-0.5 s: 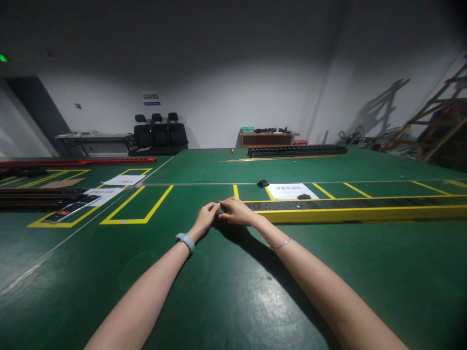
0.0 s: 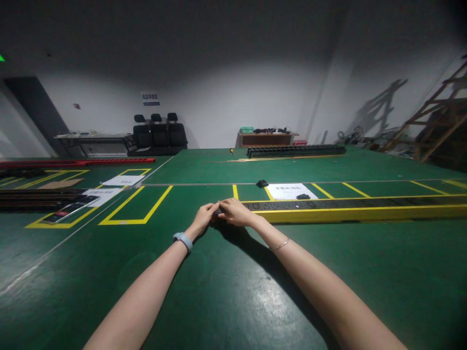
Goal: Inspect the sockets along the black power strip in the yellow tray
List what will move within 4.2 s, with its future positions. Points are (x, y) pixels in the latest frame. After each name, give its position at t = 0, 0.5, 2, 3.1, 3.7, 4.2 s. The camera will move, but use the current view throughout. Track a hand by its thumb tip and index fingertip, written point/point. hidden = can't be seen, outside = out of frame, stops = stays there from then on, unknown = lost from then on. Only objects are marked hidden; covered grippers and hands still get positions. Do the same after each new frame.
long yellow tray with black power strip: (382, 208) (382, 208) (382, 208) (386, 208) (373, 215) (254, 233)
left hand: (220, 204)/(217, 213) (218, 204)/(218, 210) (217, 203)/(217, 205) (205, 199)/(210, 204) (255, 236)/(258, 230) (251, 215)/(250, 215)
right hand: (219, 216)/(216, 204) (218, 215)/(215, 204) (223, 216)/(216, 194) (337, 193)/(335, 201) (306, 196)/(304, 209) (197, 219)/(197, 218)

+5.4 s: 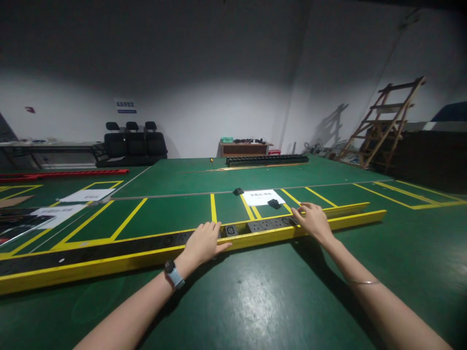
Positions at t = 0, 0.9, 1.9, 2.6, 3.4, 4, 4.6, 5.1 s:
long yellow tray with black power strip: (237, 236) (236, 227) (232, 225) (229, 227) stops
right hand: (293, 209)/(296, 215) (292, 213)/(297, 221) (305, 213)/(303, 206) (288, 223)/(281, 218) (274, 228)/(267, 217) (260, 234)/(257, 218) (261, 233)/(265, 215) (269, 228)/(267, 217)

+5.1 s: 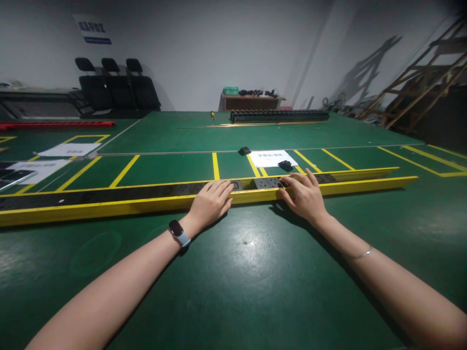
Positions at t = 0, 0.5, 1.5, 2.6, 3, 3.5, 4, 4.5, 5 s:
long yellow tray with black power strip: (240, 193) (238, 192) (239, 193) (239, 192) (239, 192) (240, 192) (238, 192) (239, 193) (232, 184)
gray socket module: (261, 183) (261, 183) (261, 183) (261, 183) (261, 182) (267, 182) (281, 180) (285, 180) (285, 176)
left hand: (231, 200)/(234, 186) (231, 200)/(234, 186) (230, 200)/(235, 186) (230, 200)/(235, 186) (230, 200)/(234, 185) (230, 201)/(234, 186) (231, 200)/(232, 188) (231, 199)/(220, 181) (236, 188)/(225, 171)
right hand: (280, 191)/(280, 179) (301, 181)/(301, 180) (272, 198)/(267, 183) (275, 196)/(272, 182) (261, 203)/(254, 187) (262, 197)/(263, 188) (276, 187)/(279, 188) (273, 191)/(271, 178) (274, 182)/(271, 170)

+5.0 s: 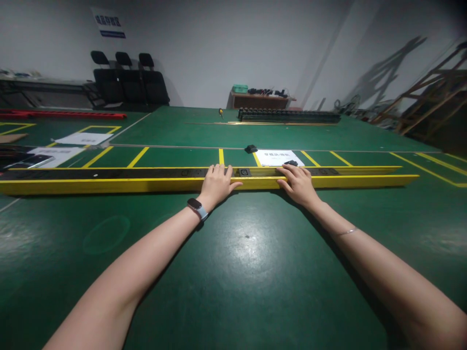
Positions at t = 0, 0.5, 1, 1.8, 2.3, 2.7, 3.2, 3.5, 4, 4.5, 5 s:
black socket module with white outline: (244, 172) (244, 172) (240, 168) (246, 168) (252, 165) (256, 166) (260, 165) (263, 166) (264, 167) (270, 169) (276, 169)
left hand: (242, 184)/(231, 167) (221, 185)/(219, 169) (214, 184)/(207, 167) (220, 189)/(227, 175) stops
right hand: (280, 180)/(278, 169) (253, 186)/(251, 173) (242, 186)/(241, 171) (242, 187)/(240, 172) (243, 187)/(243, 174) (245, 185)/(248, 171) (241, 188)/(242, 174) (244, 186)/(247, 171) (245, 186)/(247, 172) (245, 185)/(252, 170) (247, 182)/(258, 169)

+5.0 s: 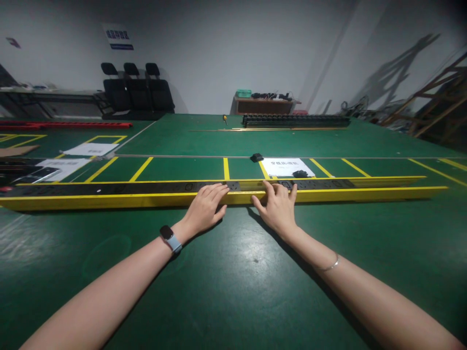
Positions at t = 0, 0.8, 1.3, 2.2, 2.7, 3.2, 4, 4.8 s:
long yellow tray with black power strip: (236, 193) (235, 193) (234, 193) (233, 193) (233, 194) (234, 193) (262, 190) (260, 190)
gray socket module: (233, 186) (233, 186) (236, 185) (256, 185) (274, 185) (280, 182) stops
left hand: (225, 206)/(231, 190) (228, 210)/(235, 191) (218, 197)/(220, 189) (218, 196)/(218, 188) (217, 197)/(221, 187) (218, 198)/(223, 187) (218, 200)/(221, 184) (218, 200)/(222, 183)
right hand: (254, 196)/(265, 182) (244, 202)/(252, 182) (229, 205)/(229, 188) (236, 202)/(242, 186) (244, 196)/(260, 184) (237, 199)/(241, 187) (262, 193)/(268, 193) (245, 197)/(243, 187)

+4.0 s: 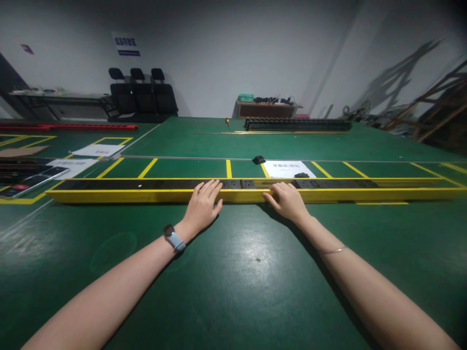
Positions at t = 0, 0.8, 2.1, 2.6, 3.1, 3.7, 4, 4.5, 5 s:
gray socket module: (248, 184) (252, 184) (269, 183) (274, 183) (268, 183) (268, 183) hidden hidden hidden
gray socket module: (232, 184) (232, 184) (232, 184) (232, 184) (232, 184) (238, 184) (257, 183) stops
right hand: (264, 194)/(270, 194) (248, 198)/(246, 188) (247, 199)/(249, 184) (249, 193)/(265, 180) (229, 206)/(227, 187) (232, 204)/(233, 187) (246, 195)/(250, 189) (258, 187)/(266, 178) (258, 186)/(277, 182)

